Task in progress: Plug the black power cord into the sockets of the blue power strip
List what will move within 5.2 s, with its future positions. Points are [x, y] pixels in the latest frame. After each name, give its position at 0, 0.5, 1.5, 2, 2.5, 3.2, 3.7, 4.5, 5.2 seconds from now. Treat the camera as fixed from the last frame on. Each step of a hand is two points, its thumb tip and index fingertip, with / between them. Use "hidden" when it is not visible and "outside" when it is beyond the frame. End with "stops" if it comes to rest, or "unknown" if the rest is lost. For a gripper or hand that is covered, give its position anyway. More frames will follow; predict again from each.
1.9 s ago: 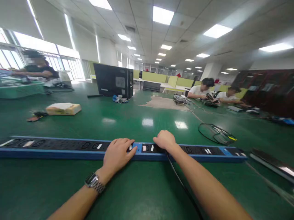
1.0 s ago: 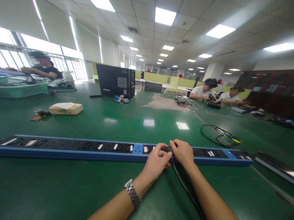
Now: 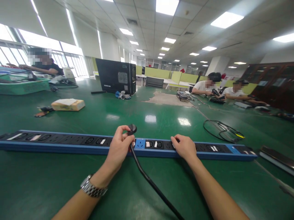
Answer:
black power cord with plug: [144, 174] [145, 178] [145, 180] [145, 177] [111, 179] [107, 196] [110, 194] [111, 192] [111, 195]
left hand: [136, 135]/[132, 131] [143, 146]/[142, 138] [144, 145]/[144, 139] [139, 146]/[136, 130] [90, 130]/[88, 117] [106, 144]/[111, 136] [110, 140]/[114, 135] [110, 140]/[114, 134] [114, 140]/[115, 138]

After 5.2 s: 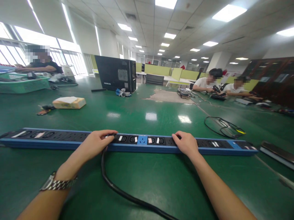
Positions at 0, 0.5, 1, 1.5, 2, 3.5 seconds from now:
black power cord with plug: [115, 188] [115, 187] [147, 178] [150, 178] [154, 172] [153, 177]
left hand: [116, 137]/[117, 134] [114, 136]/[114, 129] [146, 141]/[145, 135] [143, 139]/[144, 134] [145, 138]/[145, 134] [165, 141]/[161, 140]

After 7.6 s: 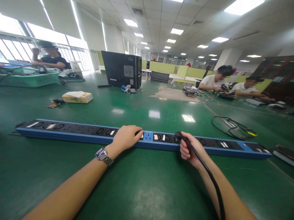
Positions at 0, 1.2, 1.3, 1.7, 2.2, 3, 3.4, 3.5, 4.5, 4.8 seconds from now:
black power cord with plug: [208, 170] [200, 174] [202, 174] [196, 172] [194, 173] [206, 176] [235, 170] [244, 173] [253, 188] [247, 190]
right hand: [181, 133]/[185, 146] [180, 134]/[183, 146] [181, 134]/[183, 145] [180, 135]/[181, 147] [177, 136]/[178, 148] [180, 134]/[179, 144] [216, 130]/[217, 140] [221, 133]/[224, 143] [218, 143]/[222, 152] [216, 145]/[217, 152]

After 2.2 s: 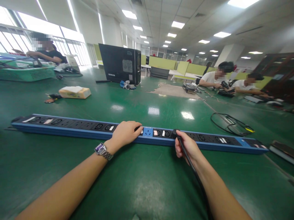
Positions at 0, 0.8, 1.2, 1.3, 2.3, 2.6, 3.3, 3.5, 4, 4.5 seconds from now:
black power cord with plug: [193, 167] [204, 170] [233, 164] [242, 167] [249, 181] [243, 183] [284, 177] outside outside outside
right hand: [176, 131]/[177, 143] [180, 130]/[178, 140] [216, 126]/[217, 136] [220, 128]/[223, 139] [216, 139]/[221, 147] [215, 140]/[216, 147] [251, 126]/[249, 135] [252, 136]/[256, 146] [245, 138]/[251, 149] [250, 135]/[254, 144]

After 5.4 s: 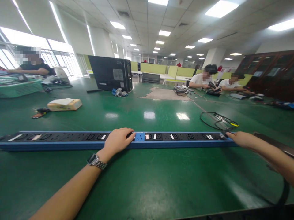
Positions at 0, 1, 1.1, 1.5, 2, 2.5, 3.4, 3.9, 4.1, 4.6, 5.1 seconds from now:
black power cord with plug: [286, 182] [288, 160] [277, 163] [257, 174] [254, 185] [209, 165] [198, 171] [196, 171] [194, 171] [189, 164] [154, 175]
left hand: [135, 133]/[134, 133] [135, 133]/[134, 133] [136, 133]/[135, 133] [135, 133]/[134, 132] [136, 134]/[134, 133] [136, 134]/[135, 133] [135, 134]/[134, 133] [148, 136]/[149, 135] [166, 140]/[165, 149] [178, 130]/[178, 136] [141, 131]/[140, 145]
right hand: [226, 133]/[232, 140] [220, 117]/[229, 126] [211, 122]/[220, 130] [199, 131]/[208, 137] [200, 137]/[209, 145] [168, 130]/[177, 136] [165, 134]/[171, 139] [165, 137]/[173, 146] [166, 128]/[176, 141] [175, 130]/[177, 134] [175, 129]/[177, 134]

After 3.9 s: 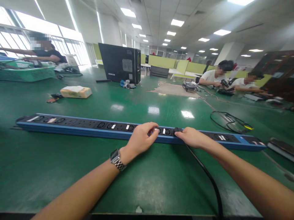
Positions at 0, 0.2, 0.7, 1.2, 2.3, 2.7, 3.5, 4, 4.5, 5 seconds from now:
black power cord with plug: [205, 170] [204, 170] [203, 163] [162, 169] [122, 172] [127, 181] [151, 183] [159, 173] [164, 171] [165, 169]
left hand: [158, 130]/[159, 129] [176, 135]/[174, 144] [192, 126]/[191, 132] [150, 124]/[149, 137] [106, 112]/[101, 123] [116, 121]/[110, 135] [137, 109]/[141, 123] [152, 128]/[150, 139] [151, 127]/[149, 137] [160, 124]/[160, 137]
right hand: [174, 132]/[181, 142] [176, 124]/[186, 137] [184, 126]/[186, 130] [184, 126]/[185, 131] [184, 125]/[185, 130] [184, 126]/[185, 130] [185, 126]/[185, 130] [184, 126]/[185, 130] [184, 126]/[185, 130] [187, 122]/[186, 128]

